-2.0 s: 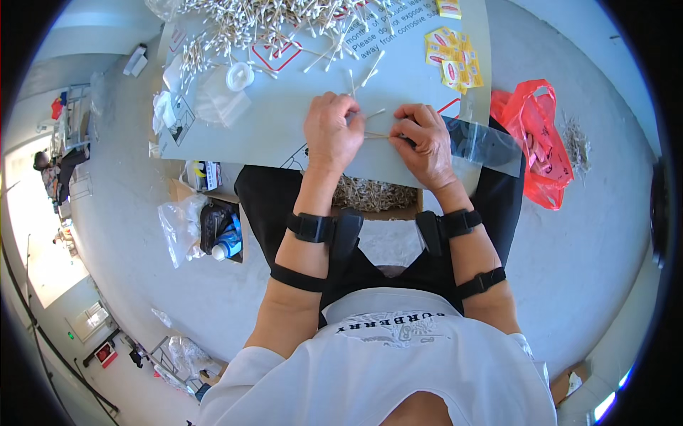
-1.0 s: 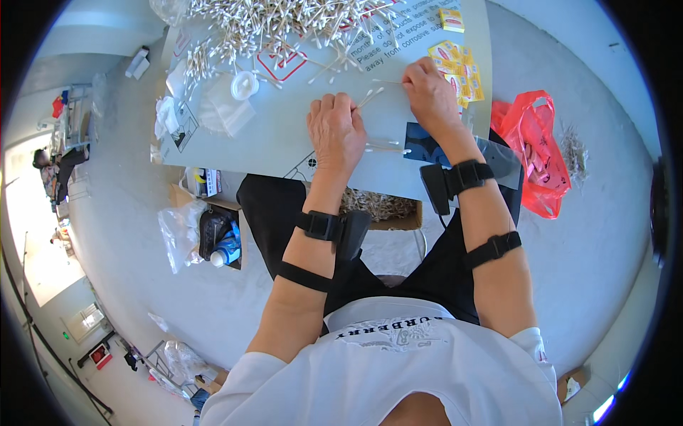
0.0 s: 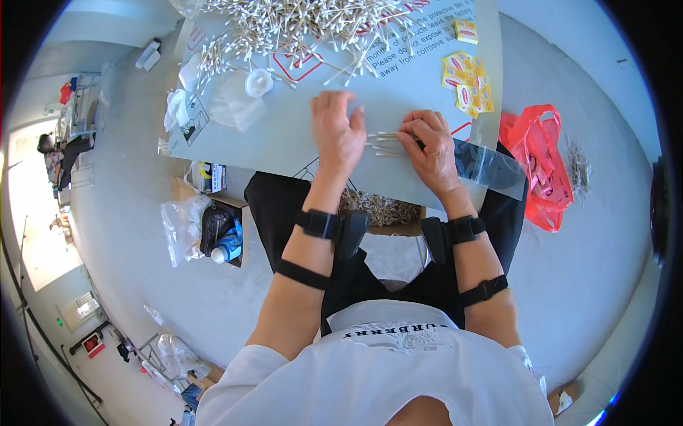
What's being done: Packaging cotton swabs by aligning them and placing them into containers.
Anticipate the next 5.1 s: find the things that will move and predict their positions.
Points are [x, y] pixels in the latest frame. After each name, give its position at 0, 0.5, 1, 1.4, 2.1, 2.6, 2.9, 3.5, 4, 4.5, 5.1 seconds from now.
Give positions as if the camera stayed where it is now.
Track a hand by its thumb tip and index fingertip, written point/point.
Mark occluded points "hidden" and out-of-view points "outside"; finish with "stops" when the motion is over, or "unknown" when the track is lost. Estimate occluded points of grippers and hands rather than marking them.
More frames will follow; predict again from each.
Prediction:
left hand: [360, 109]/[352, 99] [342, 91]/[337, 87] [350, 101]/[345, 102] [330, 73]/[334, 65] [346, 91]/[346, 89] [348, 67]/[351, 62] [355, 64]/[351, 66] [378, 84]/[374, 84] [375, 42]/[361, 47] [358, 53]/[352, 56] [372, 105]/[372, 89]

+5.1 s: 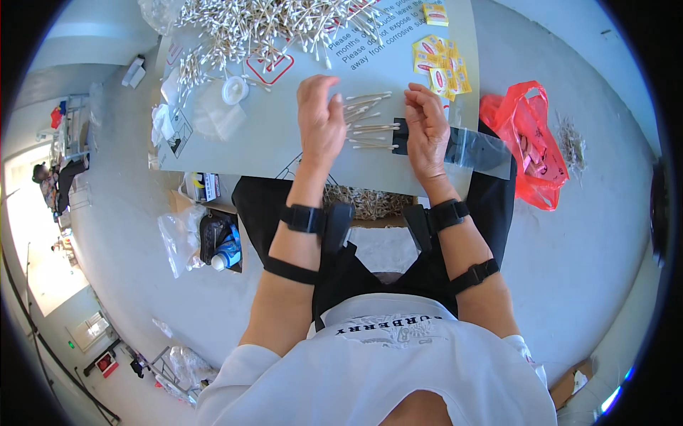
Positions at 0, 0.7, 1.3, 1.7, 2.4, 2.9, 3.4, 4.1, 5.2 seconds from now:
bunch of cotton swabs: [370, 126] [376, 121] [382, 107] [379, 117] [380, 118] [381, 122] [384, 120] [397, 135] [422, 137]
clear plastic packaging sleeve: [480, 152] [480, 152] [480, 152] [480, 152] [480, 152] [480, 152] [480, 152] [480, 152] [495, 157]
left hand: [345, 99]/[344, 84] [342, 78]/[345, 62] [394, 129]/[371, 82] [395, 145]/[367, 98] [397, 148]/[371, 101] [398, 148]/[371, 102] [399, 147]/[369, 96] [406, 156]/[390, 109] [406, 140]/[390, 96]
right hand: [410, 105]/[409, 97] [404, 81]/[395, 65] [430, 104]/[419, 93] [393, 102]/[384, 90] [395, 107]/[395, 105] [397, 119]/[403, 118] [408, 116]/[409, 111] [427, 124]/[420, 103] [465, 133]/[471, 112]

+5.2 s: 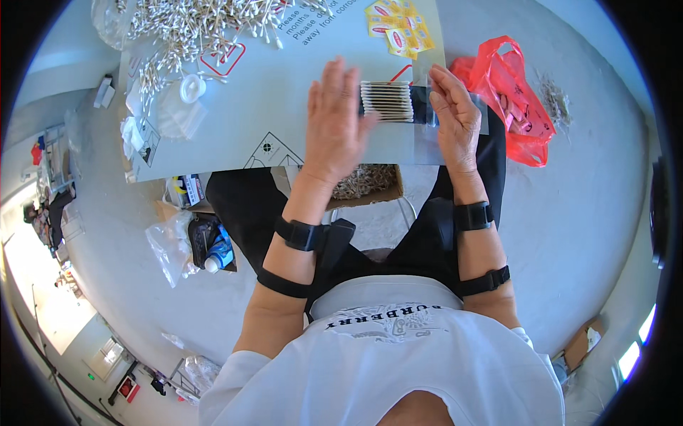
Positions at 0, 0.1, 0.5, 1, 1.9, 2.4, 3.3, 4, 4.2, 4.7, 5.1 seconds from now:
bunch of cotton swabs: [386, 101] [391, 102] [393, 102] [391, 102] [394, 101] [411, 103] [421, 104] [421, 104] [426, 104] [429, 106] [424, 109]
clear plastic packaging sleeve: [470, 112] [472, 111] [468, 115] [469, 113] [449, 107] [435, 102] [438, 106] [445, 106] stops
left hand: [369, 107]/[345, 64] [405, 131]/[384, 76] [403, 134]/[384, 81] [401, 133]/[383, 81] [413, 126]/[382, 78] [432, 130]/[401, 83] [417, 114]/[392, 69] [394, 74]/[382, 49] [399, 77]/[388, 51] [414, 79]/[403, 53] [379, 33]/[373, 20]
right hand: [433, 92]/[436, 69] [434, 98]/[439, 75] [416, 108]/[420, 90] [405, 113]/[408, 85] [424, 110]/[428, 108] [431, 105]/[436, 108] [447, 109]/[449, 114] [455, 100]/[445, 101] [448, 93]/[444, 94] [453, 97]/[447, 97] [465, 100]/[450, 101]

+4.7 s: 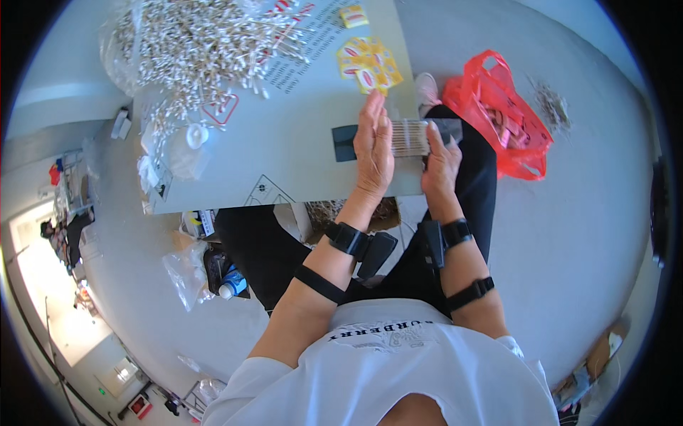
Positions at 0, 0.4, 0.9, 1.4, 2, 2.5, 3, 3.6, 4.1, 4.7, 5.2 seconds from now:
yellow label card: [366, 80] [368, 82] [368, 78] [392, 135] [400, 139] [398, 140] [407, 137] [409, 138] [403, 136] [406, 138] [415, 138]
left hand: [388, 115]/[379, 91] [359, 71]/[352, 59] [361, 77]/[353, 78] [382, 127]/[379, 127] [398, 128]/[392, 124] [390, 128]/[386, 124] [392, 124]/[390, 119] [397, 126]/[389, 114] unknown
right hand: [435, 125]/[430, 125] [447, 127]/[434, 129] [434, 125]/[432, 128] [427, 124]/[426, 125] [426, 124]/[425, 125] [428, 124]/[425, 126] [426, 124]/[424, 124] [428, 123]/[424, 124] [425, 119]/[421, 124] [430, 121]/[423, 125] [448, 124]/[446, 124]

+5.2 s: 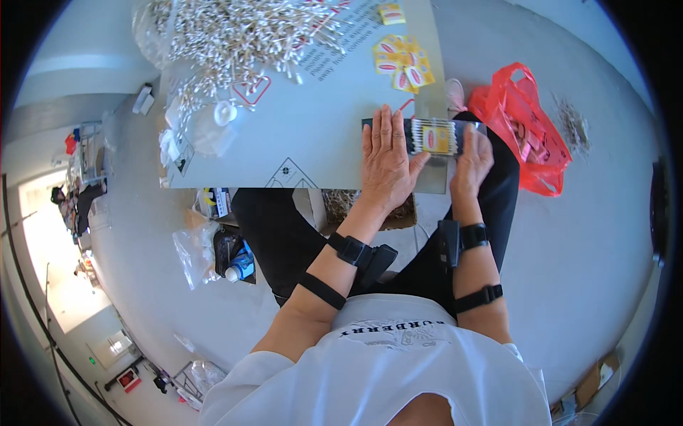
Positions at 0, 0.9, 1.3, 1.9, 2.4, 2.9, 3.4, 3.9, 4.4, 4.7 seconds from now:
bunch of loose cotton swabs: hidden hidden hidden hidden hidden [300, 103] [318, 115] [328, 123] [335, 126] [336, 125]
left hand: [420, 152]/[394, 111] [318, 153]/[315, 150] [336, 195]/[332, 190] [326, 154]/[317, 137] [291, 57]/[279, 51] [292, 114]/[288, 102] [311, 129]/[301, 112] [317, 140]/[315, 132] [304, 118]/[301, 107] [310, 134]/[305, 122]
right hand: [470, 128]/[468, 128] [357, 126]/[358, 123] [361, 124]/[361, 120] [361, 130]/[360, 125] [357, 137]/[355, 131] [356, 135]/[354, 129] [356, 137]/[356, 126] [351, 133]/[349, 111] [356, 135]/[356, 128] [359, 136]/[356, 126]

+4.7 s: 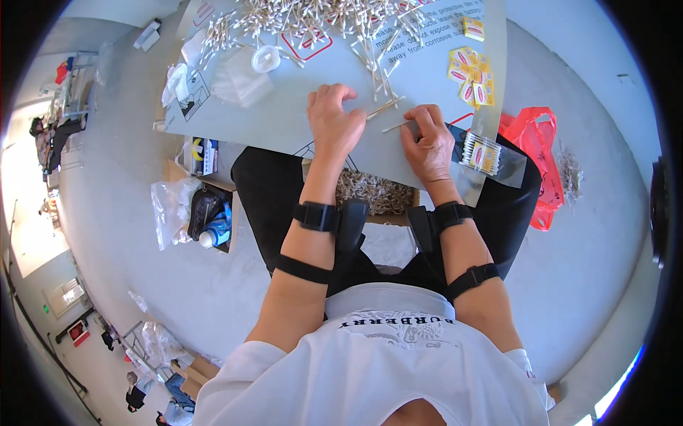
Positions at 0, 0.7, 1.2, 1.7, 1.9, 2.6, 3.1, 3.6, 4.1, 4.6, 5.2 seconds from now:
left hand: [354, 110]/[353, 96] [347, 131]/[350, 110] [367, 130]/[365, 100] [370, 82]/[368, 64] [356, 83]/[365, 65] [354, 79]/[357, 63] [342, 1]/outside [326, 46]/[328, 34] [307, 71]/[311, 63] [362, 49]/[366, 41] [373, 41]/[375, 41]

